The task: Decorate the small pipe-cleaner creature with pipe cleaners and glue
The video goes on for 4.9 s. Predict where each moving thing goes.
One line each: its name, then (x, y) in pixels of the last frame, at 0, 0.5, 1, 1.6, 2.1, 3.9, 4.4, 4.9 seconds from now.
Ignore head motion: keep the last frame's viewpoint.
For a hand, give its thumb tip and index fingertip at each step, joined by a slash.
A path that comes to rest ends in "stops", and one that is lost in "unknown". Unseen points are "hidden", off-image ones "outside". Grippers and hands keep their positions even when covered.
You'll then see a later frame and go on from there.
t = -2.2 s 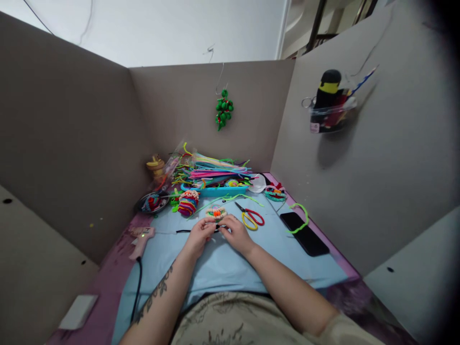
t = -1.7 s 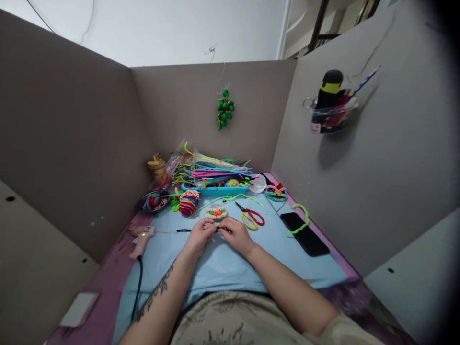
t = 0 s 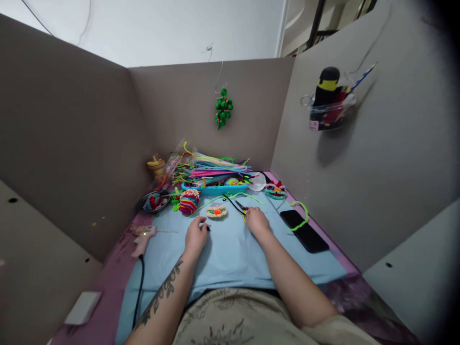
left hand: (206, 225)/(207, 220) (195, 231)/(197, 226) (213, 274)/(218, 275) (204, 233)/(207, 231) (205, 230)/(209, 230) unknown
right hand: (249, 213)/(247, 214) (246, 215)/(244, 211) (222, 273)/(210, 258) (232, 264)/(225, 262) (233, 233)/(227, 232) (194, 170)/(194, 172) (186, 168)/(185, 170) (186, 154)/(187, 156)

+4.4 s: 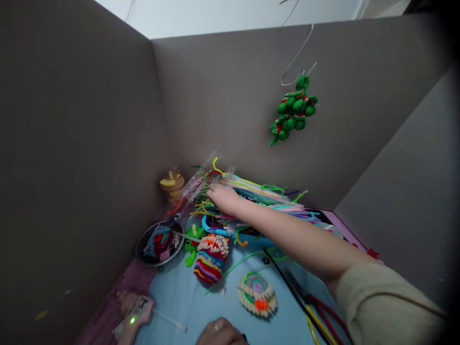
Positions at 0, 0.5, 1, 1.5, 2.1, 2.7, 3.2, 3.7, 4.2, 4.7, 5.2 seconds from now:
small black pipe-cleaner coil: (244, 338) (244, 338) (244, 338) (244, 338) (244, 338) (244, 338) (244, 338) (246, 329) outside outside outside
blue pipe cleaner: hidden (217, 197) (165, 202) outside hidden outside outside outside outside outside outside
right hand: (213, 198)/(211, 199) (221, 188)/(223, 191) (191, 169)/(194, 177) outside unknown

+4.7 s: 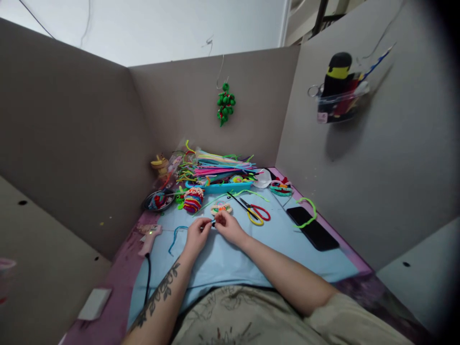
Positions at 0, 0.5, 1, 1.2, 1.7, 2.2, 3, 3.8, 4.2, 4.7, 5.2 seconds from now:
small black pipe-cleaner coil: (213, 224) (214, 223) (216, 225) (215, 225) (216, 224) (215, 222) (215, 223) (217, 223) (226, 212) (224, 211) (223, 215)
blue pipe cleaner: (180, 227) (182, 228) (183, 227) (181, 228) (182, 227) (184, 231) (185, 227) (187, 233) (222, 213) (197, 227) (194, 227)
left hand: (210, 223)/(212, 222) (212, 225)/(213, 227) (213, 226)/(215, 229) (213, 227)/(214, 230) (211, 225)/(213, 226) (213, 223)/(213, 226) (213, 225)/(213, 227) (215, 226)/(217, 228) (224, 213)/(225, 216) (225, 218)/(225, 208) (221, 216)/(223, 212)
right hand: (216, 224)/(215, 219) (215, 223)/(215, 220) (216, 222)/(217, 226) (218, 224)/(215, 224) (219, 223)/(217, 226) (217, 222)/(216, 223) (217, 222)/(214, 220) (221, 221)/(219, 223) (227, 211)/(229, 213) stops

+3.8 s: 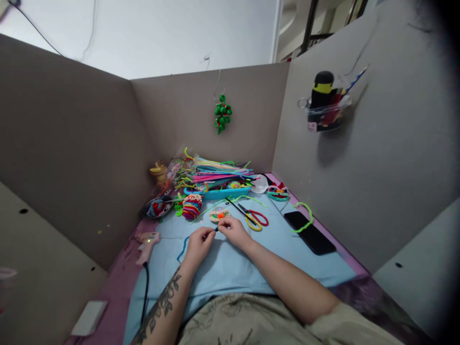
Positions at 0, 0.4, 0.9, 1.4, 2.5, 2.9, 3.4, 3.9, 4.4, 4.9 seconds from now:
small black pipe-cleaner coil: (216, 229) (225, 218) stops
blue pipe cleaner: (186, 240) (221, 219) (197, 234) (194, 234) (199, 239) (221, 221) (199, 239) (222, 220) stops
left hand: (214, 232)/(216, 234) (223, 218)/(225, 222) (224, 224)/(224, 214) (221, 222)/(222, 218) (222, 220)/(222, 223) stops
right hand: (220, 227)/(219, 230) (226, 217)/(228, 219) (226, 217)/(228, 219) (224, 220)/(227, 222) (226, 218)/(227, 222) (226, 218)/(227, 222) (226, 218)/(227, 222) (225, 218)/(227, 221) (223, 219)/(223, 222) (226, 221)/(221, 218)

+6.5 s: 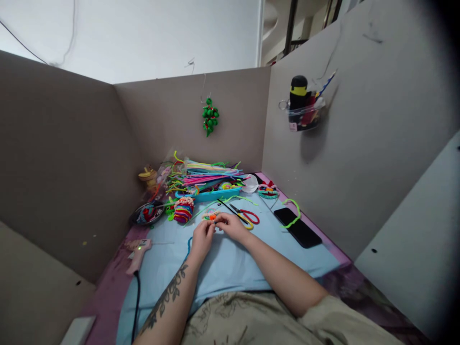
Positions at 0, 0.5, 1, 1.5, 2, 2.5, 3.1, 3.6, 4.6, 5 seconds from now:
right hand: (218, 225)/(214, 224) (220, 221)/(217, 220) (218, 221)/(217, 220) (217, 222)/(217, 220) (217, 223)/(218, 222) (216, 223)/(216, 220) (216, 221)/(217, 217) (216, 222)/(216, 220) (219, 222)/(218, 228) (237, 210)/(236, 212)

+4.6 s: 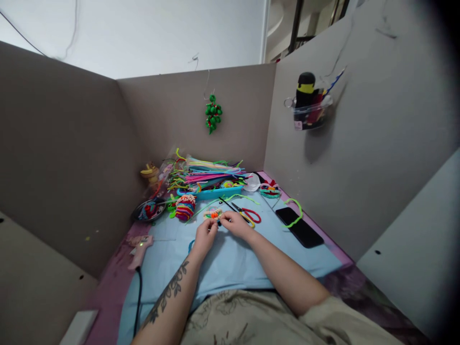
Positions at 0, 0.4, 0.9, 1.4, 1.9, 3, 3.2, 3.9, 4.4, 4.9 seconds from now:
black pipe cleaner: (233, 208) (233, 208) (239, 199) (252, 245) (268, 251) (264, 257) (255, 258) (243, 206) (248, 201) (248, 201)
small black pipe-cleaner coil: (219, 223) (218, 224) (211, 219) (209, 217) (212, 218) stops
red and yellow scissors: (247, 215) (244, 215) (244, 205) (252, 203) (268, 198) (257, 244) (253, 244) (252, 199) (230, 238) (231, 239)
left hand: (217, 223)/(218, 227) (216, 223)/(217, 228) (210, 219)/(211, 223) (208, 218)/(209, 220) (211, 219)/(211, 222) (211, 219)/(212, 221) (210, 218)/(211, 221) (210, 217)/(210, 221) (208, 218)/(207, 216) (210, 220)/(207, 219)
right hand: (220, 220)/(220, 225) (239, 209)/(238, 211) (244, 210)/(243, 208) (256, 207)/(254, 198) (260, 202)/(267, 198) (267, 244)/(257, 244) (262, 242)/(254, 242) (255, 208)/(253, 204) (223, 243)/(229, 242) (223, 244)/(232, 245)

